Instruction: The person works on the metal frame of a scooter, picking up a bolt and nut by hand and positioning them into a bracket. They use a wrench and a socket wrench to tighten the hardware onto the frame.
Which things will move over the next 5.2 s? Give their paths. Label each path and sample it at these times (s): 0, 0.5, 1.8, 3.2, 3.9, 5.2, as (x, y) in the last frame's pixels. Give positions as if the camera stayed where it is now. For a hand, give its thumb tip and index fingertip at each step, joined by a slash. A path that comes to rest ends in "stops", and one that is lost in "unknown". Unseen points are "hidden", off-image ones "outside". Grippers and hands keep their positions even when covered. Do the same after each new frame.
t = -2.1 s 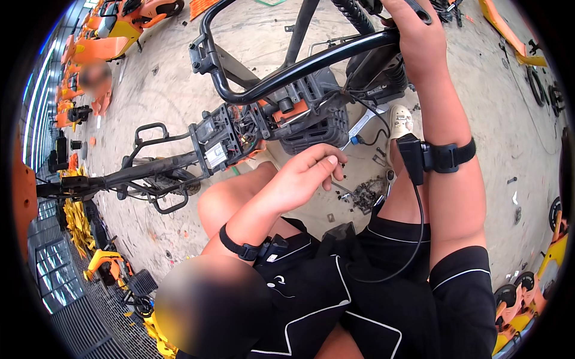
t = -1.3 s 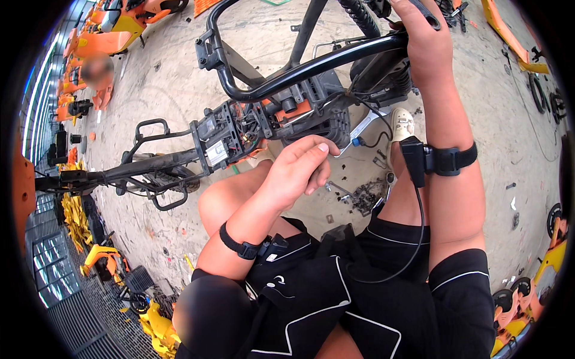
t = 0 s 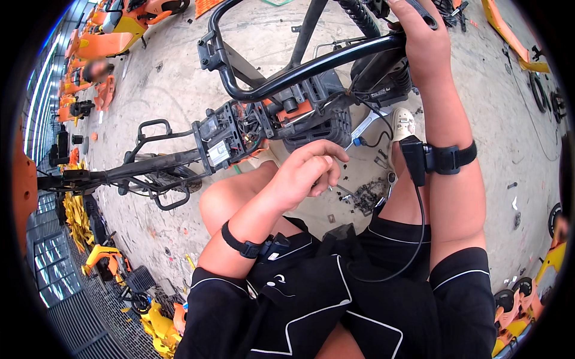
long thin metal bolt: hidden (315, 168) (318, 139) (321, 152) (318, 148) (311, 140)
black adjustable wrench: (420, 10) (420, 9) (423, 12) (421, 9) (411, 2) (417, 5)
left hand: (329, 158)/(344, 159) (318, 142)/(329, 135) (323, 145)/(313, 106) (324, 147)/(326, 122) (325, 141)/(322, 120) (316, 144)/(310, 108)

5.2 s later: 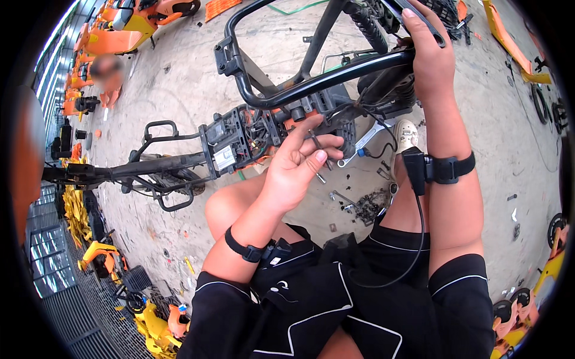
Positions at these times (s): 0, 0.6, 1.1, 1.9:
long thin metal bolt: (320, 149) (320, 141) (318, 137) (340, 165)
black adjustable wrench: (425, 22) (425, 20) (422, 25) (448, 21)
left hand: (325, 153)/(320, 118) (319, 145)/(329, 118) (321, 139)/(327, 117) (343, 162)/(349, 153)
right hand: (412, 16)/(406, 2) (411, 14)/(407, 3) (412, 22)/(414, 9) (449, 23)/(437, 21)

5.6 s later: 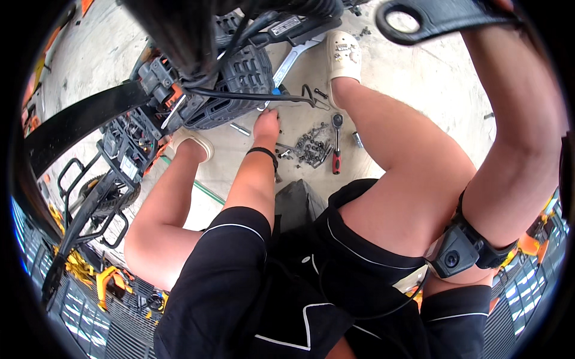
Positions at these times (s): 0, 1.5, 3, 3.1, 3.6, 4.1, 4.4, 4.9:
black adjustable wrench: hidden hidden (293, 135) (291, 135) (280, 175) hidden hidden hidden
left hand: (279, 119)/(275, 112) (259, 140)/(265, 146) (195, 191)/(206, 175) (196, 189)/(207, 173) (197, 143)/(223, 141) (200, 128)/(218, 118) (208, 122)/(220, 114) (210, 102)/(218, 120)

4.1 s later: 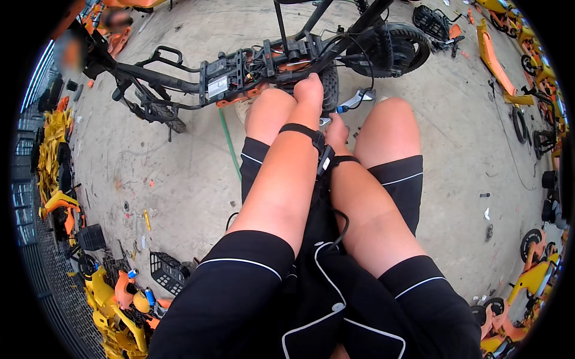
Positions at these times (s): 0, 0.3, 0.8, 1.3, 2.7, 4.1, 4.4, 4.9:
small silver combination wrench: (319, 154) (319, 154) (319, 154) (319, 154) (319, 154) (319, 154) (315, 154) (314, 97)
left hand: (313, 75)/(317, 84) (317, 77)/(317, 85) (314, 78)/(314, 87) (308, 83)/(312, 92) (348, 112)/(344, 108) (288, 68)/(276, 76) (295, 60)/(279, 70) (304, 49)/(292, 53)
right hand: (331, 113)/(326, 122) (344, 104)/(338, 111) (370, 100)/(368, 103) (364, 97)/(362, 96) (324, 89)/(329, 98) (324, 169)/(331, 169) (322, 170)/(327, 170) (309, 104)/(314, 101)

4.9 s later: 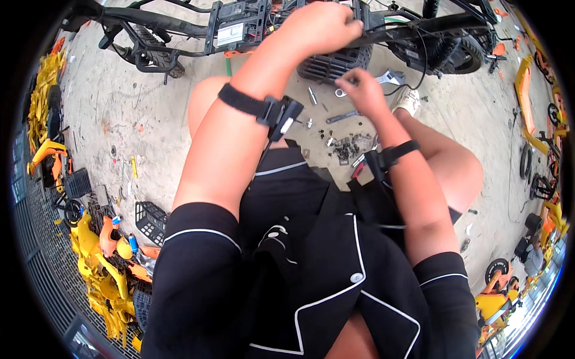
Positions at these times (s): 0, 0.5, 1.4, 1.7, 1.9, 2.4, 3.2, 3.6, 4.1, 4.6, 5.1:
long thin metal bolt: hidden (322, 25) (314, 7) (312, 2) (311, 8) (306, 24) outside outside outside stops
small silver combination wrench: (350, 82) (341, 175) (328, 12) outside (375, 59) (394, 108) (413, 115) (404, 59) outside outside outside
left hand: (360, 26)/(341, 25) (334, 27)/(317, 29) (321, 15)/(309, 19) (315, 7)/(305, 10) outside (299, 12)/(310, 13) outside outside outside outside outside
right hand: (339, 82)/(345, 80) (319, 181)/(316, 178) (329, 170)/(317, 172) (339, 91)/(327, 80) (367, 59)/(355, 47) (382, 80)/(373, 77) (386, 73)/(379, 72) (351, 47)/(343, 47) (353, 61)/(345, 62) (351, 72)/(345, 73) (342, 67)/(336, 69)

